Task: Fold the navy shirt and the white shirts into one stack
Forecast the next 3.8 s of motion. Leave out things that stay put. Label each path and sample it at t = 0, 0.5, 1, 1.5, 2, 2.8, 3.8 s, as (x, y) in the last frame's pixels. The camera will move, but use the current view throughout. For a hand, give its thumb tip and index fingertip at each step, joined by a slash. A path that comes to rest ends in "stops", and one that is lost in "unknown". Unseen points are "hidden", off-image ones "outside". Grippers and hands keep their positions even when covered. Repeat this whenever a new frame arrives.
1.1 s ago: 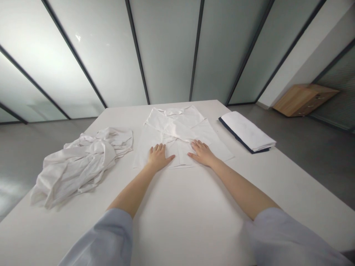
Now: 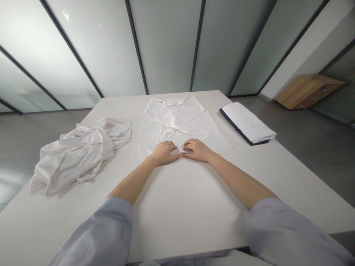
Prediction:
white shirt: (177, 127) (178, 127) (178, 126) (178, 126) (179, 131) (176, 136) (177, 134)
left hand: (180, 156)/(176, 152) (174, 150)/(177, 149) (151, 152)/(161, 146) (133, 150)/(139, 146) (109, 119)/(111, 119) (157, 137)/(152, 132) (174, 143)/(170, 136)
right hand: (183, 155)/(183, 152) (181, 155)/(183, 150) (206, 150)/(195, 141) (224, 145)/(216, 142) (257, 112)/(253, 113) (195, 134)/(196, 130) (176, 141)/(177, 136)

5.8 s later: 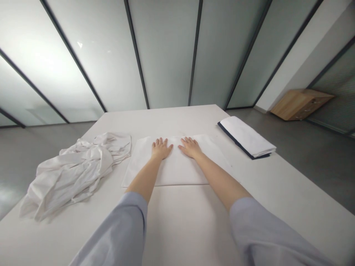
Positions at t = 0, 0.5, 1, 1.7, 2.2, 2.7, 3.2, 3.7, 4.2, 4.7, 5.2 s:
white shirt: (176, 159) (176, 161) (178, 158) (175, 154) (175, 156) (174, 159) (175, 160) (175, 161) (178, 148) (177, 137) (176, 143)
left hand: (172, 145)/(166, 139) (152, 147)/(146, 140) (170, 161)/(165, 150) (163, 151)/(158, 147) (157, 149)/(154, 146) (157, 148)/(151, 139) (158, 152)/(157, 143) (157, 154)/(158, 146) (154, 130)/(154, 128) (156, 149)/(158, 143) (153, 158)/(156, 149)
right hand: (180, 145)/(182, 139) (196, 141)/(199, 136) (193, 138)/(193, 130) (191, 145)/(194, 142) (195, 145)/(196, 145) (192, 146)/(194, 139) (196, 150)/(191, 141) (195, 151)/(190, 145) (200, 126)/(199, 125) (201, 146)/(197, 141) (200, 156)/(194, 148)

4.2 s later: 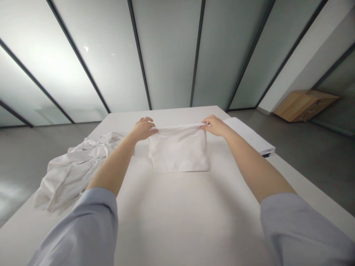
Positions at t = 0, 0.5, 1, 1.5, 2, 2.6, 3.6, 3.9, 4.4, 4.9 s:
white shirt: (179, 148) (178, 138) (177, 143) (177, 144) (176, 146) (176, 146) (178, 149) (176, 151) (173, 150) (177, 152)
left hand: (156, 130)/(156, 129) (157, 149)/(160, 143) (155, 158)/(158, 149) (155, 158)/(158, 150) (157, 156)/(159, 151) (154, 148)/(153, 152) (167, 147)/(166, 140) (175, 147)/(171, 142) (157, 148)/(149, 141) (150, 147)/(144, 141)
right hand: (200, 127)/(200, 126) (202, 146)/(198, 141) (201, 156)/(195, 148) (198, 156)/(195, 150) (197, 157)/(195, 151) (197, 149)/(197, 149) (188, 145)/(187, 138) (178, 145)/(178, 141) (183, 147)/(188, 143) (184, 150)/(183, 147)

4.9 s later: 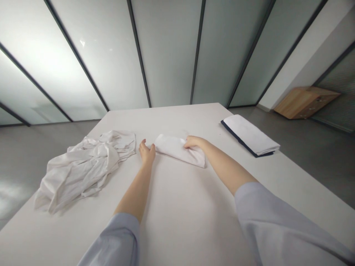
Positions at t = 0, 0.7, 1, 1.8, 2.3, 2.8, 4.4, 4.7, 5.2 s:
white shirt: (179, 150) (212, 144) (227, 143) (301, 111) (195, 145) (171, 151) hidden (245, 129) (253, 131)
left hand: (152, 145)/(145, 139) (153, 145)/(149, 140) (154, 145)/(149, 140) (154, 145)/(150, 140) (171, 142)/(177, 143) unknown
right hand: (186, 148)/(185, 145) (221, 143)/(222, 142) (236, 142)/(237, 142) (315, 106)/(310, 109) (204, 136)/(201, 137) (176, 144)/(172, 148) unknown

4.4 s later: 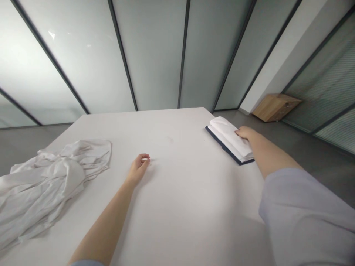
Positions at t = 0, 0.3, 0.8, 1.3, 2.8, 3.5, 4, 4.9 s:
white shirt: hidden (229, 136) (235, 139) stops
white shirt: (44, 185) (44, 185) (44, 185) (44, 185) (44, 185) (49, 179) (144, 148) (163, 161)
left hand: (150, 160)/(149, 157) (150, 160)/(149, 157) (147, 158)/(148, 156) (141, 163)/(141, 157) (131, 165)/(131, 157) (9, 176)/(18, 172) (125, 130)/(129, 131) (151, 160)/(151, 157)

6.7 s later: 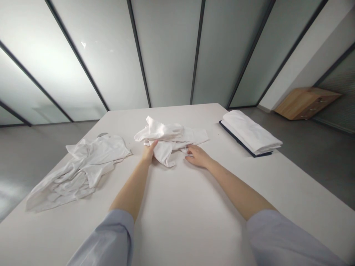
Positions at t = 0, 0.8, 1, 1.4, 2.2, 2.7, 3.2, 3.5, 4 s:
white shirt: (168, 139) (170, 140) (171, 142) (172, 140) (172, 139) (174, 144) (173, 135) (171, 151) (169, 157)
left hand: (156, 139)/(156, 136) (149, 139)/(157, 137) (163, 147)/(164, 142) (153, 136)/(158, 136) (164, 146)/(161, 139) (150, 144)/(153, 141) (142, 133)/(139, 130) (138, 167)/(137, 159) (151, 162)/(150, 160)
right hand: (187, 156)/(186, 155) (186, 154)/(186, 154) (184, 156)/(186, 159) (197, 141)/(199, 135) (190, 151)/(191, 151) (204, 136)/(197, 137) (210, 131)/(210, 130) (214, 154)/(211, 147) (191, 159)/(188, 156)

